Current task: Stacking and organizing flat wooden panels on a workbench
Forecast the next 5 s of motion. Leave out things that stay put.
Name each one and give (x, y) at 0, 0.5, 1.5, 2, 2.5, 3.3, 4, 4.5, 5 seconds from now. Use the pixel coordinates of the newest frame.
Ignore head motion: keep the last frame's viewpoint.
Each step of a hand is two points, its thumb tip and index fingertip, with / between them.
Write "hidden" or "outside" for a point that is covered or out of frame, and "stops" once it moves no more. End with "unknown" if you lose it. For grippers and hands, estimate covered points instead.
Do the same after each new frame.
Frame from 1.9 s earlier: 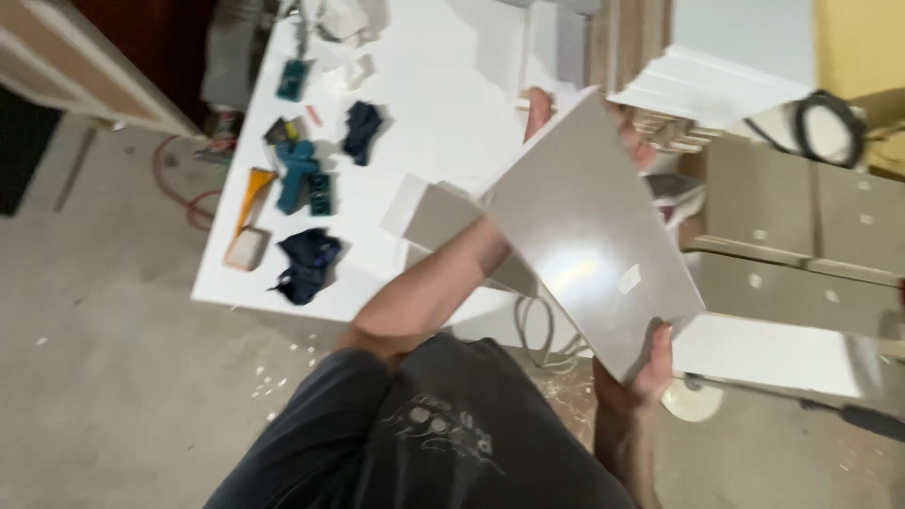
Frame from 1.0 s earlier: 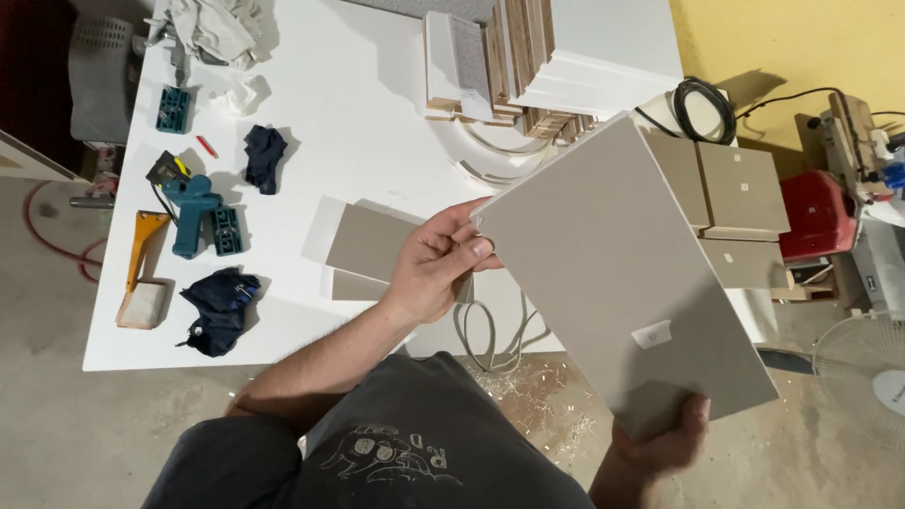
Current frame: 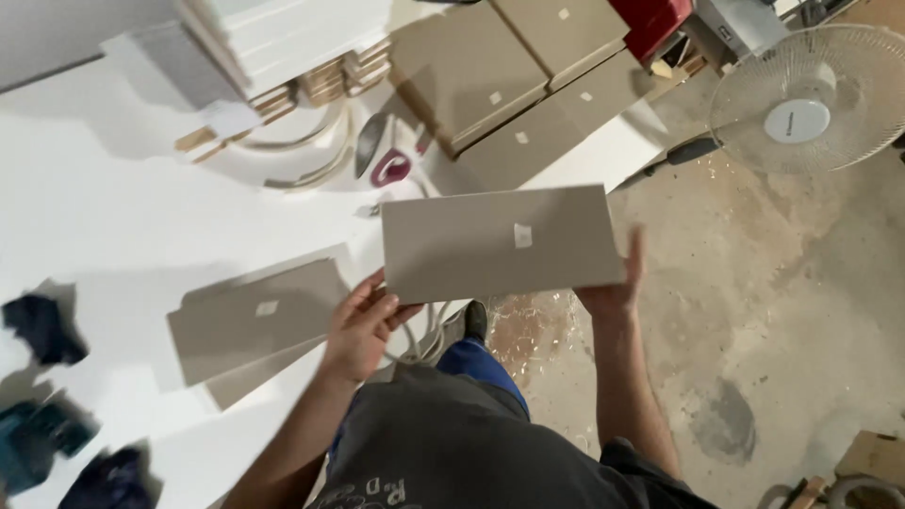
gray-beige rectangular panel with sticker: (502, 243) (642, 86) (603, 85) stops
gray-beige rectangular panel with sticker: (262, 317) (262, 317) (262, 317) (262, 317) (255, 308) (235, 298) (242, 348) (254, 344) (254, 334)
left hand: (391, 302)/(390, 269) (570, 206)/(552, 176) (519, 189)/(501, 190) (429, 259)/(418, 260) (175, 361)/(155, 369) (187, 336)/(141, 329) (235, 392)/(210, 397) (243, 395)/(222, 410) (254, 391)/(229, 412)
right hand: (626, 223)/(585, 222) (648, 112)/(654, 113) (615, 98)/(614, 109) (593, 105)/(594, 113) (331, 305)/(338, 287) (306, 332)/(314, 325) (210, 312)/(210, 295) (246, 278)/(237, 277) (245, 265)/(234, 279)

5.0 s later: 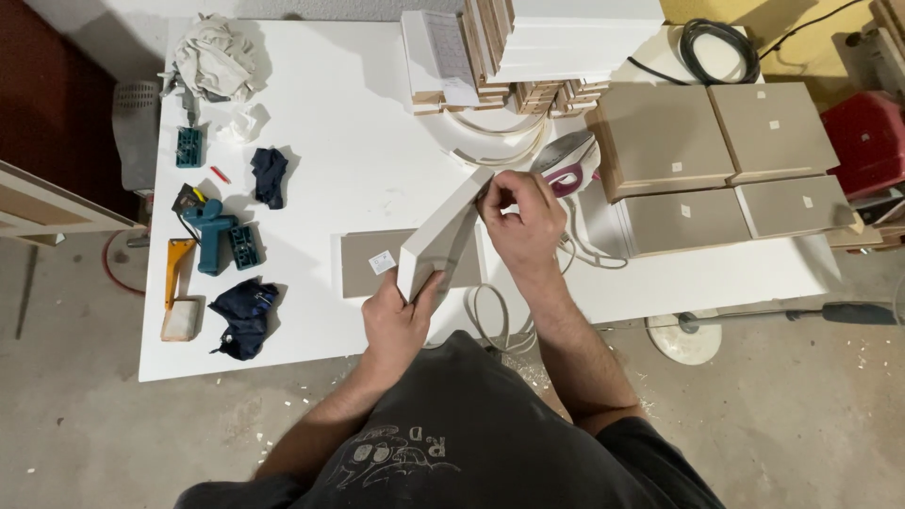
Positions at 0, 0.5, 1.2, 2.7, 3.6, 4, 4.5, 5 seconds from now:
gray-beige rectangular panel with sticker: (444, 243) (424, 208) (454, 190) (441, 254) (437, 243) stops
left hand: (446, 275)/(419, 281) (400, 183)/(384, 168) (411, 201)/(415, 168) (436, 293)/(423, 286) (431, 288)/(415, 283) (433, 288)/(414, 293) stops
right hand: (503, 176)/(496, 181) (467, 241)/(475, 221) (500, 211)/(505, 204) (503, 190)/(503, 183) (494, 184)/(494, 181) stops

